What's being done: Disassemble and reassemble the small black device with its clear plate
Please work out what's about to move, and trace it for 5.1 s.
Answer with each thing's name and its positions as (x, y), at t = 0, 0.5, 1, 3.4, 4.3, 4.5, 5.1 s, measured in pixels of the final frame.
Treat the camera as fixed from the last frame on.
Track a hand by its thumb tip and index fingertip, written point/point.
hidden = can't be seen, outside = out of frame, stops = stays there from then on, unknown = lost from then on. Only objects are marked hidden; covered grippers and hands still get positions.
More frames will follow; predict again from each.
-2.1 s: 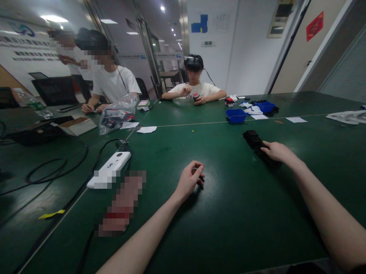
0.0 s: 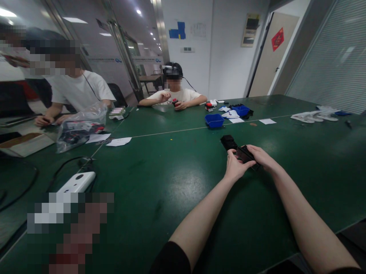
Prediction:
small black device with copper-colored internals: (246, 155) (247, 155) (247, 154) (179, 206) stops
clear plastic plate: (246, 161) (248, 164) hidden (226, 165) (177, 191) (178, 194) (179, 202)
right hand: (246, 146)/(240, 150) (245, 146)/(239, 149) (249, 144)/(242, 145) (220, 171)/(221, 165) (176, 192)/(177, 177) (177, 192)/(177, 178) (181, 196)/(175, 184)

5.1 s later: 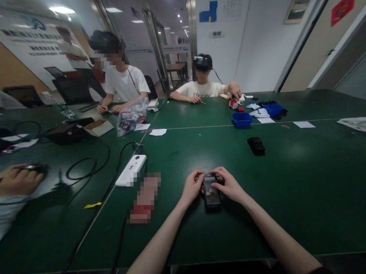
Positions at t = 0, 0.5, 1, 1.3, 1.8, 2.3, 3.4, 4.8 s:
small black device with copper-colored internals: (212, 193) (212, 193) (213, 192) (212, 192) (212, 186) (264, 169) hidden (277, 172)
small black device with yellow internals: (256, 145) (256, 145) (256, 145) (256, 145) (256, 145) (256, 145) (255, 144) (211, 186)
right hand: (213, 185)/(208, 175) (213, 185)/(209, 175) (214, 184)/(211, 171) (212, 181)/(211, 172) (212, 184)/(208, 168) (267, 173)/(265, 161) (253, 147)/(260, 145) (223, 174)/(220, 175)

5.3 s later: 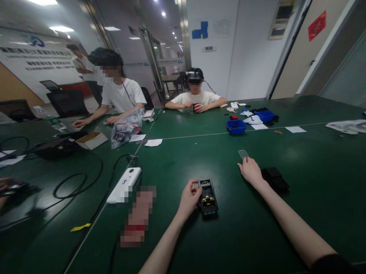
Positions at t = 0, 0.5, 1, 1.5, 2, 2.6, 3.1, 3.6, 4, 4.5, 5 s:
small black device with copper-colored internals: (276, 180) (276, 180) (276, 180) (276, 180) (276, 180) (276, 180) (276, 180) (276, 180) (276, 180) (273, 176) (271, 173)
small black device with yellow internals: (208, 198) (208, 198) (208, 199) (208, 199) (208, 200) (209, 199) (221, 175) (251, 152) (252, 153) (256, 155) (256, 155)
clear plastic plate: (244, 155) (225, 172) (222, 180) (207, 193) (208, 196) (209, 196) (219, 174) hidden hidden hidden hidden
right hand: (238, 163)/(242, 160) (231, 179)/(227, 175) (218, 176)/(217, 166) (205, 190)/(205, 178) (209, 191)/(204, 180) (210, 190)/(206, 182) (221, 177)/(219, 161) (255, 156)/(251, 149) (254, 156)/(250, 153) (259, 164)/(264, 156) (266, 165)/(271, 159)

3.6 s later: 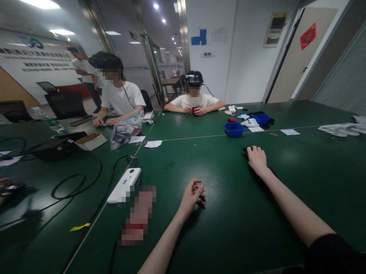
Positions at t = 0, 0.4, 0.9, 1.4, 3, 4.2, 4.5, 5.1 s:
small black device with copper-colored internals: (270, 178) (270, 178) (268, 175) (267, 172) (208, 201) stops
clear plastic plate: hidden hidden hidden (263, 178) hidden (208, 197) (208, 197) (209, 200)
right hand: (252, 157)/(248, 150) (251, 157)/(247, 155) (256, 165)/(261, 157) (263, 166)/(267, 160) unknown

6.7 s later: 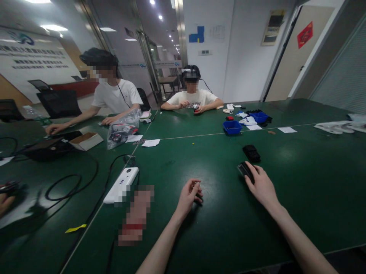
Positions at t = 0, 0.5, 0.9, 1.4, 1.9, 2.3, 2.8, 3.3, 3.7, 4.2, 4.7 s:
small black device with copper-colored internals: (248, 172) (264, 174) (264, 171) (266, 173) (269, 176) stops
small black device with yellow internals: (252, 153) (252, 153) (252, 153) (248, 150) (231, 171) (209, 197) (207, 200) stops
clear plastic plate: hidden hidden hidden hidden hidden (250, 154) (240, 157) (231, 160) (220, 173) (220, 176) (214, 190)
right hand: (246, 175)/(245, 162) (266, 183)/(259, 168) (259, 176)/(257, 167) (247, 154)/(253, 148) unknown

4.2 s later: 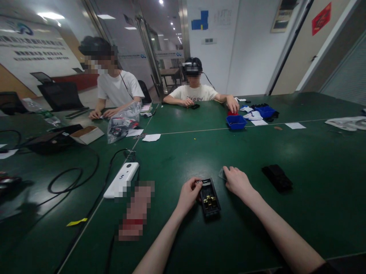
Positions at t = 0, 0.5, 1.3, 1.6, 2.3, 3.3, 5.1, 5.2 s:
clear plastic plate: (222, 174) (216, 191) (209, 194) stops
right hand: (229, 179)/(224, 171) (212, 184)/(211, 170) (206, 191)/(208, 178) (206, 192)/(206, 178) (209, 192)/(205, 180) (207, 194)/(206, 183) unknown

